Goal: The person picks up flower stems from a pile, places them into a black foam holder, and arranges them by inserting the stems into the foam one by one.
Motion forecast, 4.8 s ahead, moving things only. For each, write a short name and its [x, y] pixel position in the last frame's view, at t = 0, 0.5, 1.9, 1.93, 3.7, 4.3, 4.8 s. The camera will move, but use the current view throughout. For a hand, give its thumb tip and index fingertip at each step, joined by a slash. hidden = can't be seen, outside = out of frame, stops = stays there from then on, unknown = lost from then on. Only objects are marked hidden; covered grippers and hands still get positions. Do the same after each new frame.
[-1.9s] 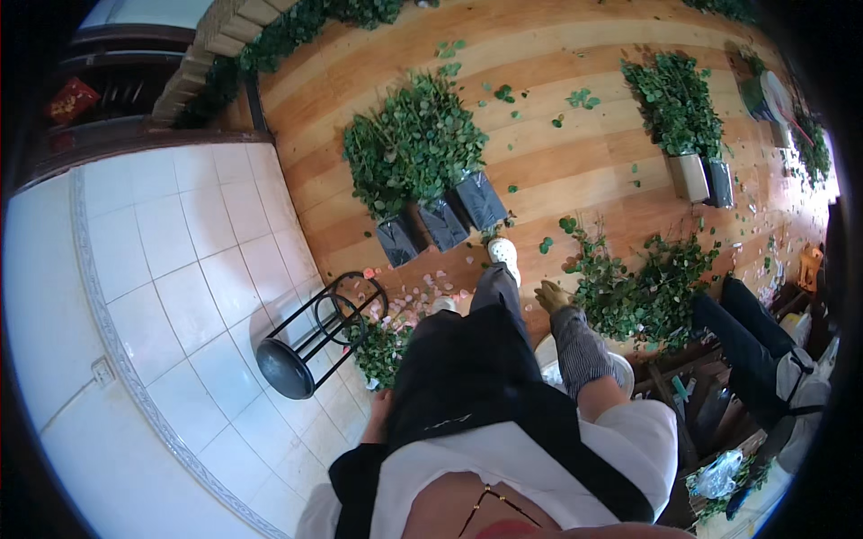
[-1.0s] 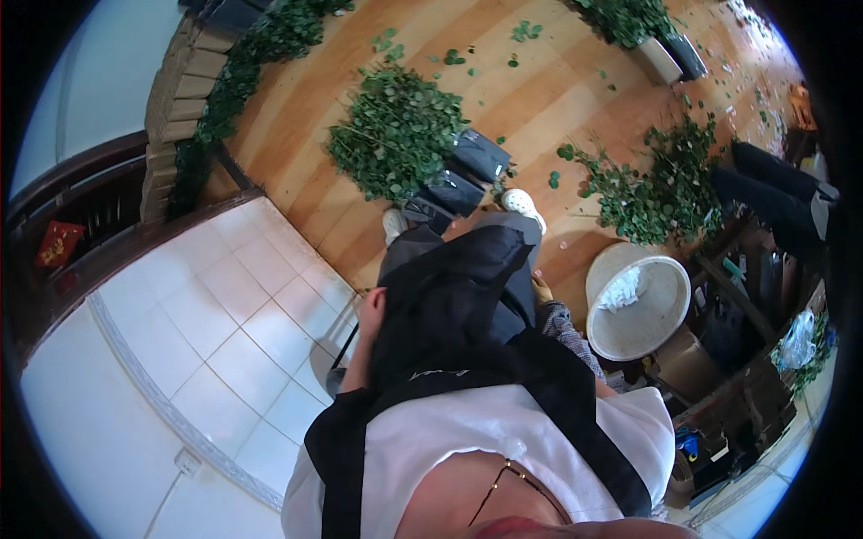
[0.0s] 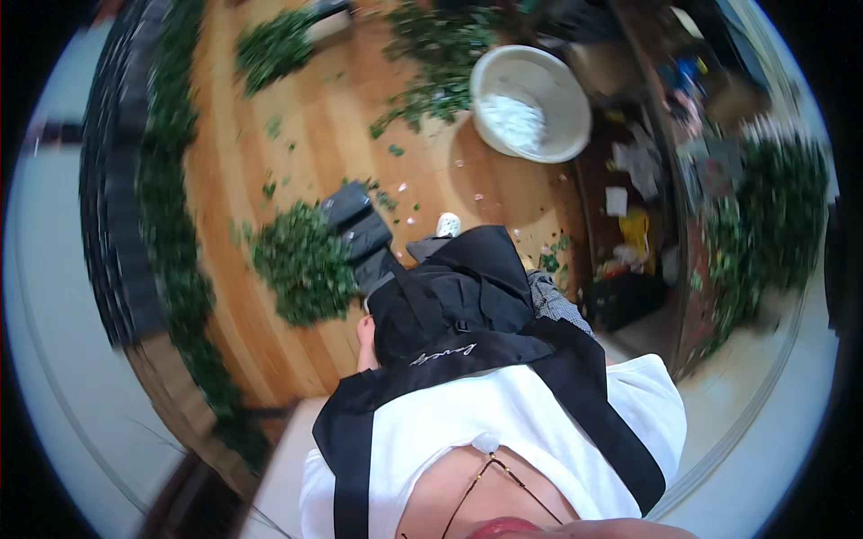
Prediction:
left hand: [369, 313]/[370, 311] [458, 128]/[456, 131] [797, 247]/[799, 257] [800, 242]/[800, 254] unknown

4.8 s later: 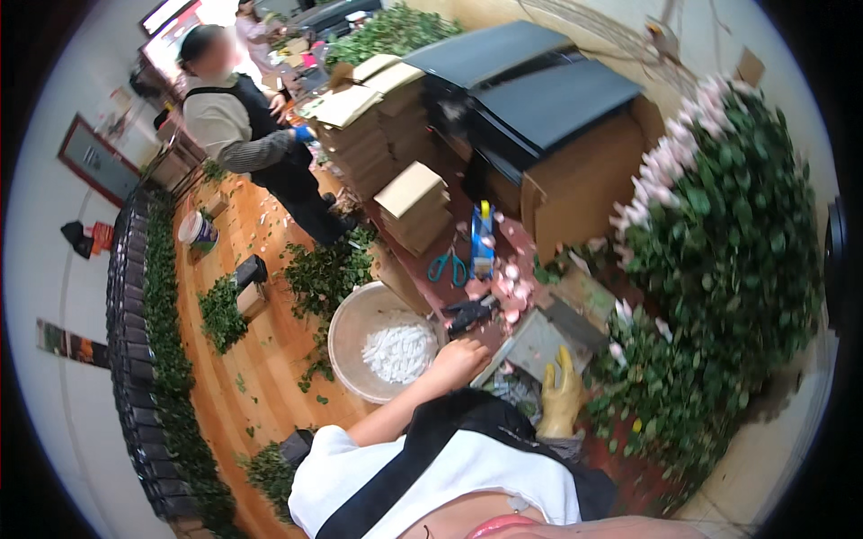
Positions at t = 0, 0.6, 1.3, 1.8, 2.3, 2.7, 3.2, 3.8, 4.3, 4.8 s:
left hand: [488, 362]/[485, 356] [482, 366]/[475, 362] [350, 480]/[357, 479] [347, 481]/[352, 480] [354, 476]/[357, 475] [359, 458]/[361, 457] [408, 380]/[410, 372] [510, 465]/[519, 460] [508, 421]/[513, 409] [467, 173]/[471, 176]
right hand: [552, 367]/[566, 350] [563, 367]/[575, 349] [558, 366]/[569, 347] [555, 366]/[568, 348] [556, 366]/[568, 349] [551, 367]/[564, 349] [542, 364]/[558, 344] [537, 361]/[550, 343] [538, 366]/[552, 346] [549, 366]/[564, 347]

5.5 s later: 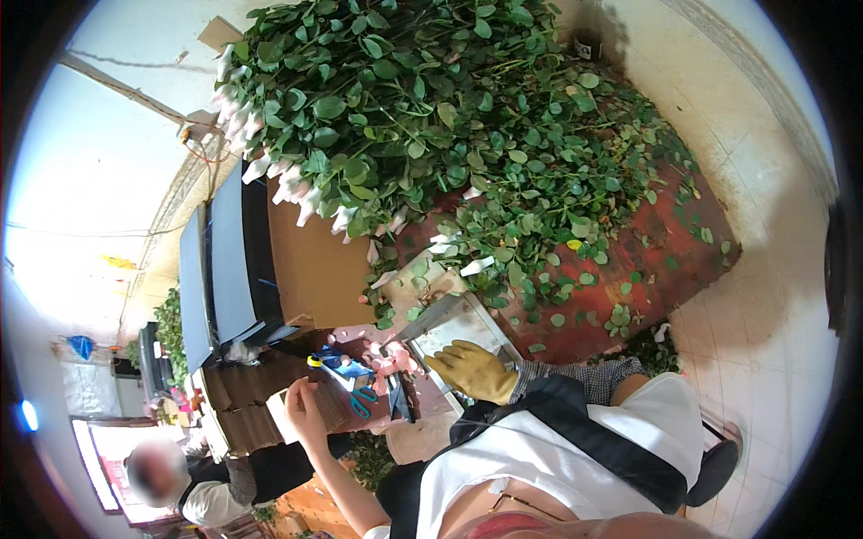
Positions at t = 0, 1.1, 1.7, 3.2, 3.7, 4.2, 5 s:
black corrugated wrapping sheet: [194, 290] [194, 290] [194, 290] [195, 270] [184, 277] [284, 242] [455, 353]
left hand: [303, 385]/[305, 380] outside outside [175, 328]/[177, 326] [238, 316]/[220, 308] [220, 367]/[245, 330] [411, 371]/[406, 360]
right hand: [450, 375]/[431, 356] [446, 372]/[432, 354] [459, 361]/[445, 344] [458, 366]/[450, 344] [429, 325]/[418, 301] [281, 370]/[246, 345] [476, 346]/[447, 350]

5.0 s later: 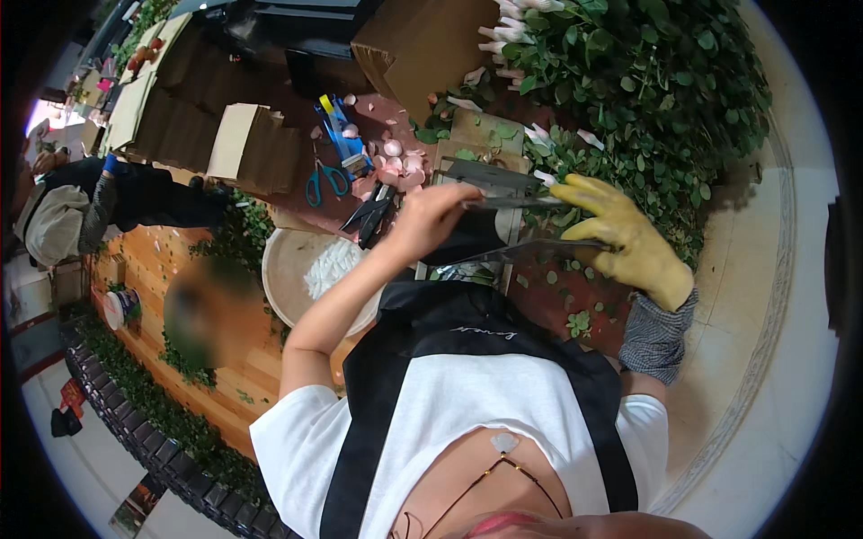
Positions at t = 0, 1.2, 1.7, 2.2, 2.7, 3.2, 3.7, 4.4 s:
black corrugated wrapping sheet: [496, 226] [486, 205] [483, 191] [482, 212] [479, 210] [477, 207] [485, 212] [494, 219]
small brown cardboard piece: [231, 140] [231, 140] [231, 140] [238, 129] [233, 128] [375, 195] [464, 207] [463, 211]
left hand: [461, 207]/[475, 194] [462, 246]/[472, 203] [438, 206]/[447, 192] [240, 142]/[214, 133] [242, 149]/[204, 134] [371, 227]/[368, 178] [459, 210]/[447, 207] [452, 205]/[444, 205]
right hand: [585, 254]/[576, 237] [483, 254]/[468, 206] [488, 223]/[485, 189] [499, 226]/[489, 200] unknown

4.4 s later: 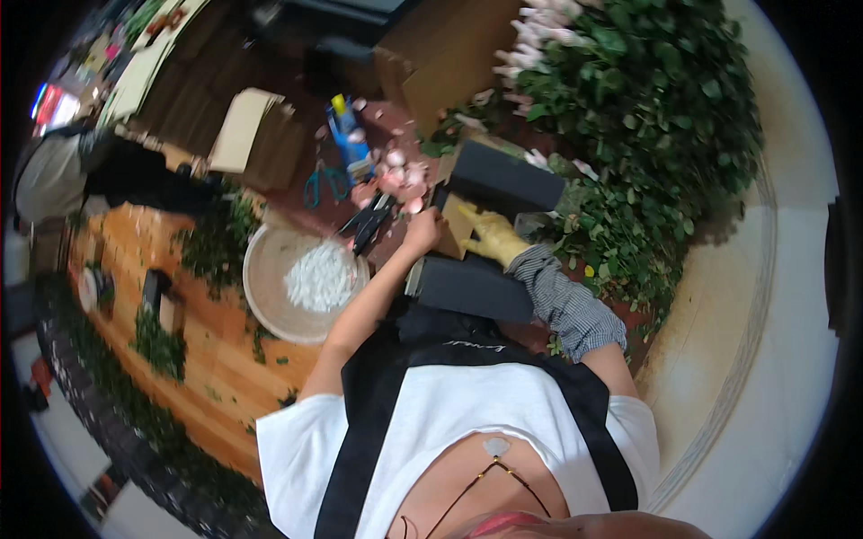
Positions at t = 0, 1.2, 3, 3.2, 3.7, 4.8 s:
black corrugated wrapping sheet: [485, 236] [441, 206] [448, 208] [447, 209] [443, 215] [463, 218]
pale pink rose stem: hidden hidden hidden hidden [684, 72] [528, 245]
left hand: [446, 220]/[437, 220] [433, 246]/[430, 228] [435, 234]/[438, 227] [426, 245]/[433, 237] [426, 252]/[434, 242] [441, 252]/[448, 241]
right hand: [465, 245]/[462, 205] [534, 253]/[518, 220] [509, 267]/[507, 261] [567, 215]/[567, 198] [692, 141]/[702, 130] [603, 291]/[608, 275]

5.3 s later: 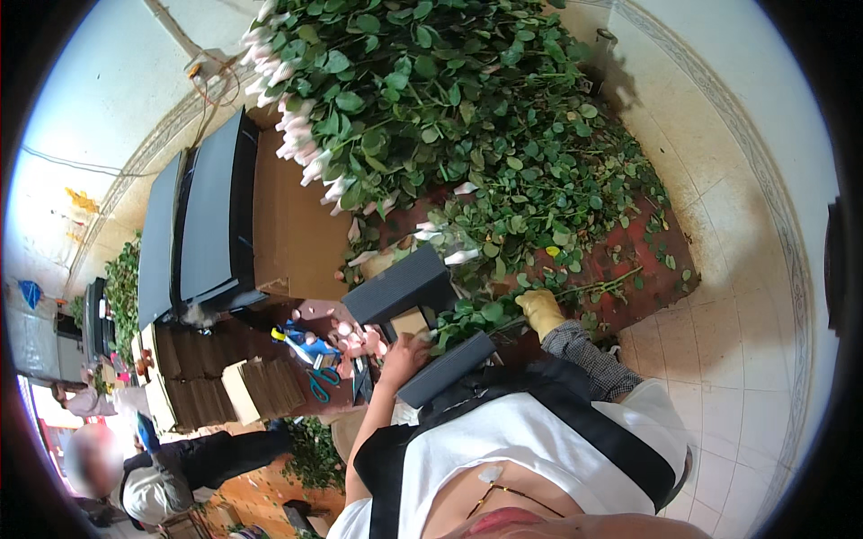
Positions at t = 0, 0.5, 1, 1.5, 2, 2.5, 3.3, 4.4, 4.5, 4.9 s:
pale pink rose stem: [496, 310] [480, 317] [480, 317] hidden hidden hidden hidden hidden hidden hidden
pale pink rose stem: hidden [395, 146] [383, 176] [465, 330] [483, 311] [470, 317] hidden hidden hidden hidden
pale pink rose stem: hidden hidden hidden hidden hidden [426, 40] [489, 252] [487, 305] stops
left hand: [425, 357]/[428, 341] [425, 363]/[425, 337] [424, 359]/[422, 334] [418, 355]/[414, 336] [421, 349]/[417, 333] [416, 356]/[411, 343] [424, 346]/[412, 325] stops
right hand: [524, 303]/[521, 301] [433, 160]/[419, 139] [419, 161]/[414, 161] [489, 305]/[480, 306] [496, 313]/[492, 306] [471, 56]/[468, 41] [611, 217]/[600, 203] [526, 194]/[526, 172] [501, 135]/[499, 109] [514, 131]/[509, 119]

